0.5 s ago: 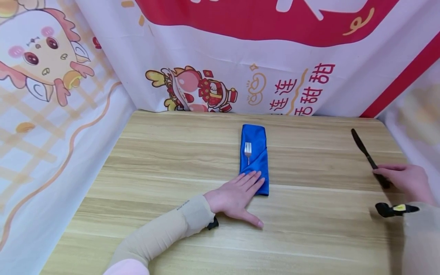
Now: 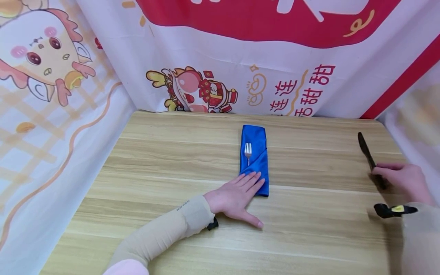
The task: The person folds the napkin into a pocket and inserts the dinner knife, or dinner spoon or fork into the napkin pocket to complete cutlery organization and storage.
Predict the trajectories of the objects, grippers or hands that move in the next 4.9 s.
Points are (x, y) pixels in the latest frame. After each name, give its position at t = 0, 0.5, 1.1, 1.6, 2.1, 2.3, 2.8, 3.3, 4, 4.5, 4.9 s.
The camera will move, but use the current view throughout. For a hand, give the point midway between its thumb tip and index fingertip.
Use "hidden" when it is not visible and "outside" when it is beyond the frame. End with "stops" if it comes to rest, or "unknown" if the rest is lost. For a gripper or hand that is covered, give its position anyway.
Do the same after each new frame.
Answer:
black dinner knife: hidden hidden (355, 123) (312, 122) (275, 131) (270, 131) (269, 132) (272, 136) (291, 116) (283, 115) (273, 115)

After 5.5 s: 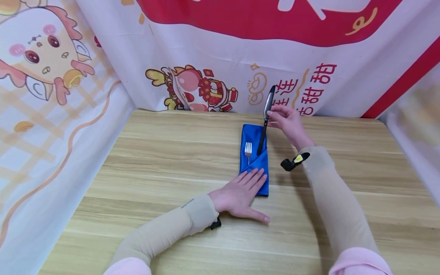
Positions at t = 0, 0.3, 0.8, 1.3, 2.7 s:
black dinner knife: (266, 121) (263, 125) (259, 140) (257, 147) (257, 150)
right hand: (265, 111) (262, 116) (257, 131) (255, 142) (256, 141)

